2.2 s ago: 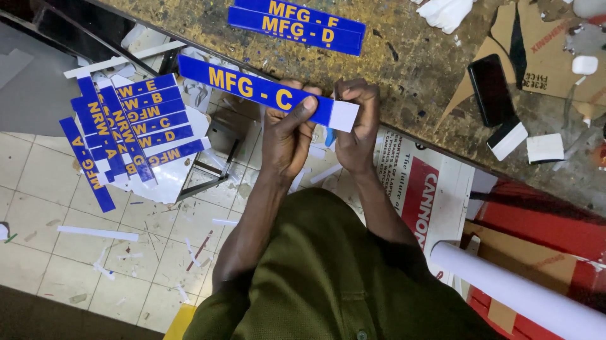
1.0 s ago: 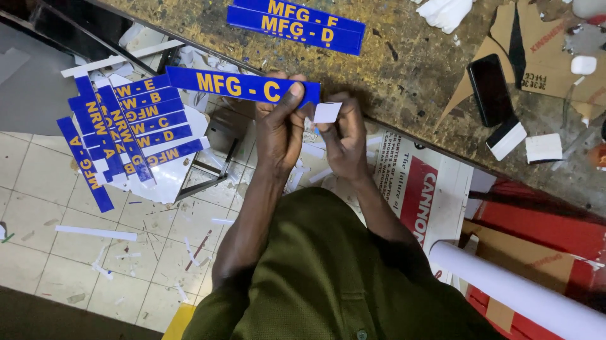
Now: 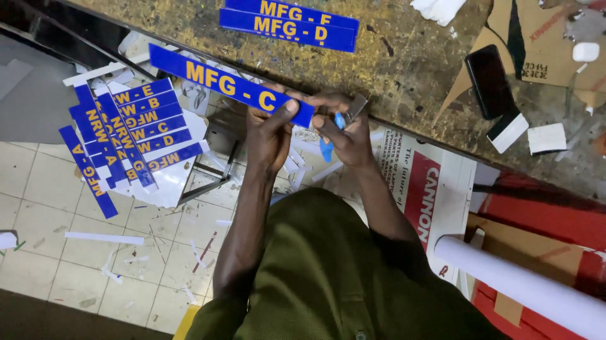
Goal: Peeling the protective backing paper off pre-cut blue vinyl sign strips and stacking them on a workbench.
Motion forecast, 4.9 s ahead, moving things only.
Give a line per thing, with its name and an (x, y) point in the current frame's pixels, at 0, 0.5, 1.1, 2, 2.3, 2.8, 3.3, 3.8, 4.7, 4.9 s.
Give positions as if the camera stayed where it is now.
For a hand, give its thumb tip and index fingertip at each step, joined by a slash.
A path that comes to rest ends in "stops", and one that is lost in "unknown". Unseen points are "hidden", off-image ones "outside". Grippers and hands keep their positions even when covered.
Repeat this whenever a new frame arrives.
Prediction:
blue MFG - C sign strip: (232, 86) (214, 87) (201, 96) (195, 123) (152, 166) (169, 296) (177, 336) outside outside outside
blue utility knife: (339, 123) (344, 126) (338, 136) (287, 141) (251, 150) (223, 236) (219, 281) (187, 312) (166, 338) (145, 334)
left hand: (295, 104)/(283, 90) (294, 115)/(279, 102) (276, 99)/(262, 89) (189, 116)/(199, 103) (94, 180)/(98, 166) outside outside/(161, 339) outside outside outside
right hand: (314, 114)/(308, 98) (322, 116)/(318, 111) (311, 125)/(326, 99) (269, 115)/(272, 131) (229, 131)/(237, 145) (186, 233)/(200, 234) (179, 281)/(189, 277) (146, 320)/(161, 310) outside outside

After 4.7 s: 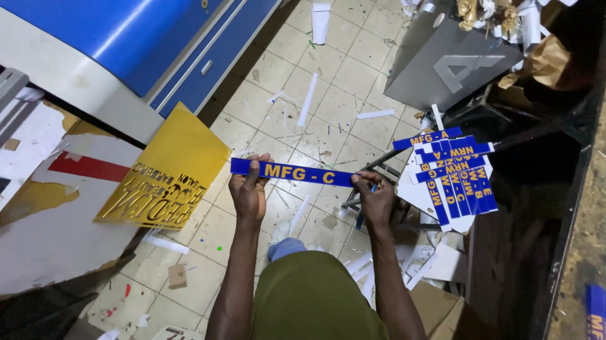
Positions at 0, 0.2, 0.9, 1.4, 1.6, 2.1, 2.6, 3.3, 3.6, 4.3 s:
blue MFG - C sign strip: (296, 174) (288, 157) (279, 38) outside outside outside outside outside outside outside
blue utility knife: (363, 208) (357, 185) (339, 64) outside outside outside outside outside outside outside
left hand: (254, 161)/(256, 156) (251, 145)/(252, 141) (310, 36)/(308, 34) outside outside outside outside outside outside outside
right hand: (353, 175)/(358, 173) (341, 157)/(345, 158) (331, 45)/(331, 51) outside outside outside outside outside outside outside

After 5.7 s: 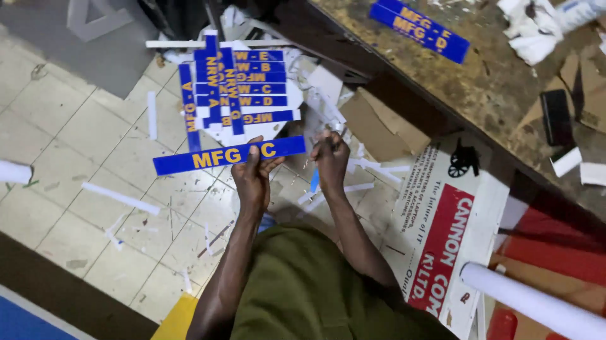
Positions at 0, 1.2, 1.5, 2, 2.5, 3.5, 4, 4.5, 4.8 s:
blue MFG - C sign strip: (230, 156) (414, 62) (400, 48) (387, 9) stops
blue MFG - D sign strip: (418, 33) (418, 33) (418, 33) (418, 33) (418, 33) (390, 14) (388, 17) stops
blue utility knife: (317, 170) (467, 87) (463, 59) (447, 44) (447, 35) (446, 17) hidden hidden hidden
left hand: (254, 147)/(261, 138) (399, 31)/(390, 30) (361, 33)/(354, 36) outside outside outside (346, 11)/outside (343, 8)/outside outside
right hand: (326, 133)/(316, 139) (468, 59)/(460, 70) (454, 36)/(458, 45) (444, 12)/(439, 25) (438, 6)/(445, 9) (434, 18)/(438, 16) (423, 24)/(437, 4) (422, 31)/(437, 6) (427, 28)/(441, 18)

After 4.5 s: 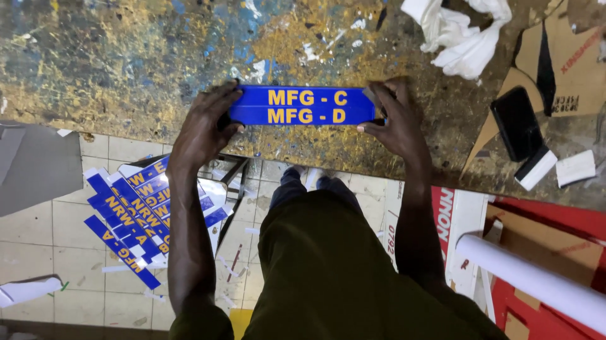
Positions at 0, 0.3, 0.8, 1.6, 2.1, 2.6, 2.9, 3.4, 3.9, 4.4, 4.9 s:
blue MFG - A sign strip: (122, 252) (122, 252) (122, 252) (122, 252) (122, 252) (122, 252) (122, 252) (122, 252) (122, 252) (121, 249) (132, 235)
blue utility knife: hidden hidden hidden hidden hidden hidden hidden (313, 193) (238, 218) (175, 251) (173, 251)
left hand: (241, 129)/(242, 94) (244, 119)/(236, 109) (251, 126)/(243, 115) (242, 116)/(236, 110) (244, 108)/(235, 96) (250, 129)/(238, 109) (244, 123)/(227, 105) (317, 206)/(304, 184) (198, 269)/(189, 272) (147, 273)/(137, 275) (134, 271)/(126, 274)
right hand: (352, 127)/(369, 83) (360, 118)/(378, 95) (364, 126)/(379, 108) (370, 115)/(377, 103) (379, 104)/(380, 94) (366, 124)/(377, 107) (368, 123)/(380, 103) (296, 179)/(297, 153) (224, 228)/(219, 211) (166, 262)/(163, 254) (163, 260)/(163, 253)

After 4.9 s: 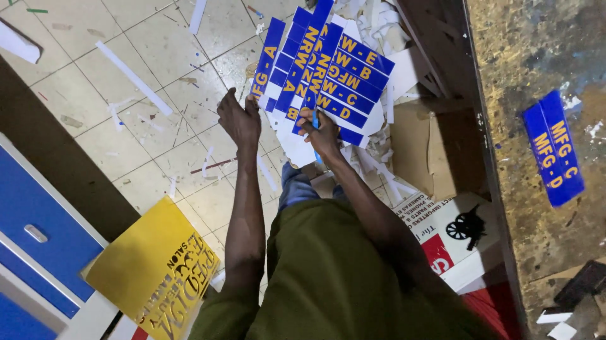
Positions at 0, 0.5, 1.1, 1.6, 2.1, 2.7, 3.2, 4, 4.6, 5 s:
blue MFG - A sign strip: (265, 66) (245, 68) (321, 84) (451, 159) (512, 155) (544, 183) (555, 190) (533, 158) (499, 130) (510, 142)
blue utility knife: (315, 123) (307, 132) (384, 160) (514, 218) (550, 247) outside outside (558, 220) (570, 246) (563, 229)
left hand: (250, 97)/(235, 90) (243, 115)/(245, 113) (372, 147)/(358, 131) (496, 162)/(480, 159) (556, 162)/(550, 161) outside outside outside/(601, 170) (554, 145)/(588, 139) (564, 139)/(564, 146)
right hand: (301, 119)/(301, 114) (291, 130)/(289, 123) (364, 153)/(367, 144) (493, 209)/(494, 203) (541, 237)/(535, 224) outside outside (574, 222)/(534, 215) (605, 249)/(562, 246) (547, 218)/(586, 191)

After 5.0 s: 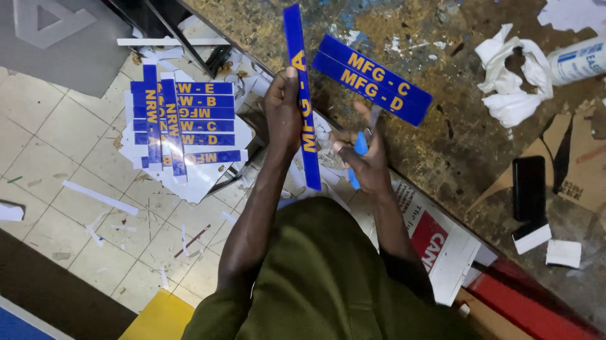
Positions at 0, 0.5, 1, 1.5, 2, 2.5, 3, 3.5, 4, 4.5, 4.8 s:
blue MFG - A sign strip: (304, 98) (312, 87) (320, 94) (314, 119) (311, 125) (330, 121) (327, 121) (341, 117) (370, 96) (374, 74) (374, 74)
blue utility knife: (362, 146) (359, 158) (373, 157) (382, 164) (390, 166) (407, 163) (413, 166) (423, 160) (440, 145) (409, 150) (364, 163)
left hand: (289, 73)/(302, 79) (283, 77)/(307, 78) (316, 108)/(335, 88) (284, 107)/(298, 75) (252, 99)/(257, 68) (277, 85)/(282, 68) (272, 87)/(263, 75) (291, 85)/(284, 73) (327, 59)/(317, 45) (324, 99)/(324, 96) (352, 151)/(367, 139)
right hand: (336, 143)/(357, 104) (328, 157)/(328, 144) (344, 157)/(342, 153) (349, 168)/(354, 157) (360, 166)/(366, 157) (379, 158)/(386, 154) (382, 157)/(393, 149) (402, 145)/(404, 141) (427, 126)/(429, 128) (396, 135)/(395, 129) (343, 168)/(338, 161)

